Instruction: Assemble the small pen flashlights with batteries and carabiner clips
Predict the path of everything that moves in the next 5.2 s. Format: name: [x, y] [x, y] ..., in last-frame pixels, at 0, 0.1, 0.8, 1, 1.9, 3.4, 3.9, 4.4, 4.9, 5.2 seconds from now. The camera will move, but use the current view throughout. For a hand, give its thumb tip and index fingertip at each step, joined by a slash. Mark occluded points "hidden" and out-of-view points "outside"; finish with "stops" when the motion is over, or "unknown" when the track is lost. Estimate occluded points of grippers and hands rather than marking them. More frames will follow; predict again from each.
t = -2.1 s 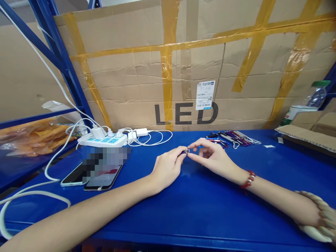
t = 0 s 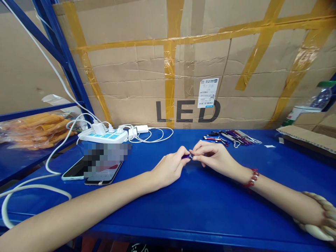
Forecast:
left hand: [187, 158]/[189, 160] [188, 158]/[188, 160] [187, 155]/[188, 155] [187, 154]/[188, 152] [186, 154]/[189, 150] [186, 155]/[192, 153] [188, 158]/[192, 158] [188, 159]/[191, 159] [188, 157]/[190, 156] [188, 157]/[191, 156]
right hand: [191, 158]/[191, 160] [191, 157]/[191, 159] [190, 153]/[186, 151] [190, 152]/[185, 149] [189, 152]/[186, 149] [192, 155]/[191, 156] [191, 161]/[195, 160] [190, 159]/[196, 161] [190, 156]/[199, 160] [189, 155]/[196, 158]

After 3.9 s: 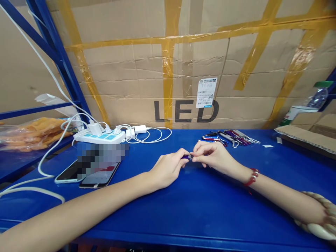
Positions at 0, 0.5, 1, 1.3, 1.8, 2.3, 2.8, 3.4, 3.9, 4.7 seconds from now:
right hand: [190, 162]/[194, 161] [189, 160]/[195, 162] [188, 157]/[198, 161] [187, 156]/[194, 159] [188, 157]/[194, 159] [187, 158]/[194, 160] [186, 155]/[193, 160] [187, 155]/[191, 153] [192, 158]/[197, 161] [186, 161]/[197, 164]

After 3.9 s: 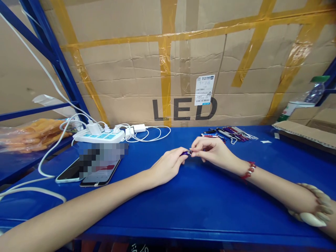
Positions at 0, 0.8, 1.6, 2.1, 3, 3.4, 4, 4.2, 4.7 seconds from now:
left hand: [187, 155]/[188, 161] [185, 158]/[190, 157] [183, 152]/[188, 149] [183, 151]/[188, 151] [185, 156]/[188, 158] stops
right hand: [190, 155]/[195, 157] [185, 158]/[195, 160] [185, 152]/[188, 149] [186, 152]/[185, 149] [189, 158]/[191, 158] stops

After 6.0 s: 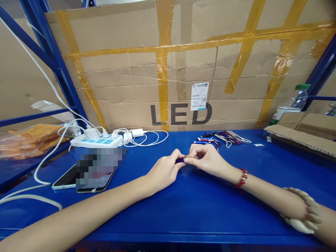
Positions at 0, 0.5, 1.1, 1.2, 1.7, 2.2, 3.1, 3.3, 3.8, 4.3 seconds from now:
purple pen flashlight: [180, 160] [179, 158] [179, 158] [179, 158] [179, 158] [180, 157] [179, 152] [179, 151] [181, 152] [184, 159]
left hand: [184, 162]/[183, 163] [183, 160]/[184, 159] [183, 160]/[184, 160] [183, 160]/[184, 160] [183, 160]/[184, 160] [183, 159]/[187, 158] [179, 154]/[183, 155] [179, 153]/[183, 155] [182, 155]/[186, 153] [183, 159]/[186, 165]
right hand: [182, 159]/[190, 164] [181, 157]/[189, 159] [181, 156]/[190, 159] [181, 157]/[190, 159] [182, 156]/[190, 160] [181, 155]/[190, 160] [181, 156]/[184, 155] [184, 153]/[180, 146] [185, 154]/[183, 154] [187, 160]/[189, 162]

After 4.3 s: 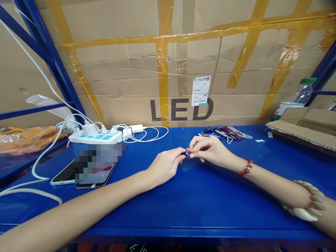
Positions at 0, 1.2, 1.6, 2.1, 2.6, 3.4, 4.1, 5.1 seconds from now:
purple pen flashlight: [185, 154] [180, 154] [179, 154] [179, 153] [179, 151] [178, 149] [179, 148] [182, 155]
left hand: [184, 155]/[187, 160] [184, 155]/[189, 151] [184, 155]/[191, 148] [182, 154]/[189, 151] [182, 153]/[187, 149] [180, 150]/[185, 146] [181, 151]/[186, 148] [184, 156]/[189, 154]
right hand: [188, 156]/[190, 158] [185, 153]/[193, 157] [183, 154]/[191, 156] [182, 155]/[190, 157] [182, 152]/[189, 155] [182, 150]/[185, 150] [184, 150]/[185, 151] [185, 156]/[195, 158]

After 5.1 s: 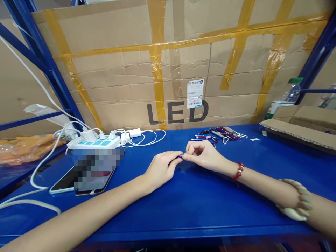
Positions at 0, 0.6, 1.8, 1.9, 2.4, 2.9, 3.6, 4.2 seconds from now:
purple pen flashlight: [178, 157] [174, 156] [175, 150] [175, 150] [178, 149] stops
left hand: [180, 158]/[186, 156] [179, 156]/[185, 151] [176, 151]/[181, 148] [177, 152]/[181, 149] [177, 152]/[182, 147] [177, 152]/[182, 148] [177, 152]/[183, 148] [178, 152]/[182, 156]
right hand: [181, 158]/[191, 160] [178, 155]/[188, 160] [180, 150]/[180, 150] [180, 150]/[179, 149] [180, 151]/[184, 152] stops

